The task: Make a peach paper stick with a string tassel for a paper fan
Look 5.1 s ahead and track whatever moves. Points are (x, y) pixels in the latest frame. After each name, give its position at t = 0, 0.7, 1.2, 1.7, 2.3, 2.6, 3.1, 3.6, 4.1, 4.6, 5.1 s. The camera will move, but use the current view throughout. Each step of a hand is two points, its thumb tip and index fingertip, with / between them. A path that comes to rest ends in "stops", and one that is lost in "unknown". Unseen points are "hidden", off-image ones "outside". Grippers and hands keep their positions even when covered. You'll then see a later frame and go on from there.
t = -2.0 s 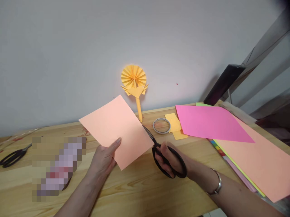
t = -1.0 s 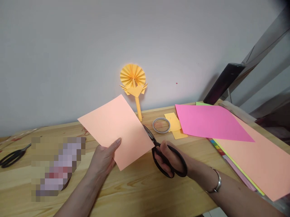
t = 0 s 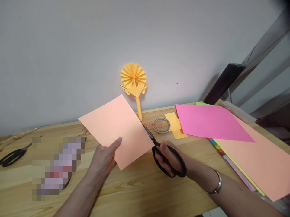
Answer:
left hand: (122, 138)/(118, 127) (122, 137)/(118, 127) (122, 137)/(116, 127) (121, 137)/(116, 127) (121, 137)/(116, 127) (121, 137)/(117, 127) (121, 136)/(117, 127) (121, 137)/(117, 127) (121, 137)/(117, 127) (120, 137)/(118, 134) (120, 138)/(117, 133)
right hand: (161, 141)/(161, 163) (163, 141)/(160, 162) (160, 139)/(157, 160) (164, 135)/(159, 159) (162, 135)/(159, 160) (161, 137)/(161, 161) (158, 138)/(164, 161) (157, 139)/(164, 160) (162, 137)/(162, 160) (164, 136)/(160, 161) (166, 132)/(162, 160)

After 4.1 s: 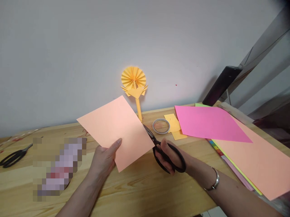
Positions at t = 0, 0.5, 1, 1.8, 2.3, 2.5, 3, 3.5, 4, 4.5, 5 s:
left hand: (122, 138)/(117, 128) (121, 138)/(118, 135) (121, 139)/(117, 134) (123, 139)/(120, 135) stops
right hand: (162, 138)/(162, 160) (164, 137)/(160, 161) (166, 133)/(161, 161) (166, 135)/(159, 161) (164, 136)/(159, 162) (163, 137)/(160, 162) (163, 137)/(159, 161) (164, 137)/(161, 160) (163, 135)/(162, 159) (163, 136)/(162, 160) (166, 136)/(163, 161)

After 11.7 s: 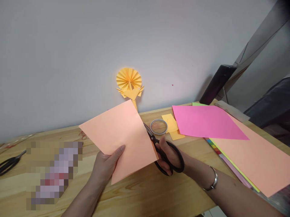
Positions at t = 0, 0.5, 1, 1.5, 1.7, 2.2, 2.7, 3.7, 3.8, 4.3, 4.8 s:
right hand: (162, 136)/(163, 164) (160, 137)/(162, 165) (159, 138)/(164, 162) (158, 137)/(162, 162) (161, 135)/(158, 158) (162, 135)/(159, 159) (165, 133)/(161, 159) (161, 137)/(162, 160) (161, 137)/(162, 159) (163, 137)/(163, 161) (163, 136)/(164, 162)

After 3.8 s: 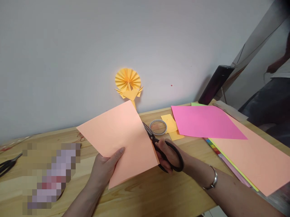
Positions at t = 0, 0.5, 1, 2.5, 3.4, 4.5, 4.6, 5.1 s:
right hand: (160, 138)/(161, 160) (162, 137)/(162, 161) (162, 137)/(163, 163) (160, 137)/(166, 166) (164, 136)/(162, 160) (164, 136)/(164, 165) (163, 137)/(165, 166) (163, 136)/(166, 167)

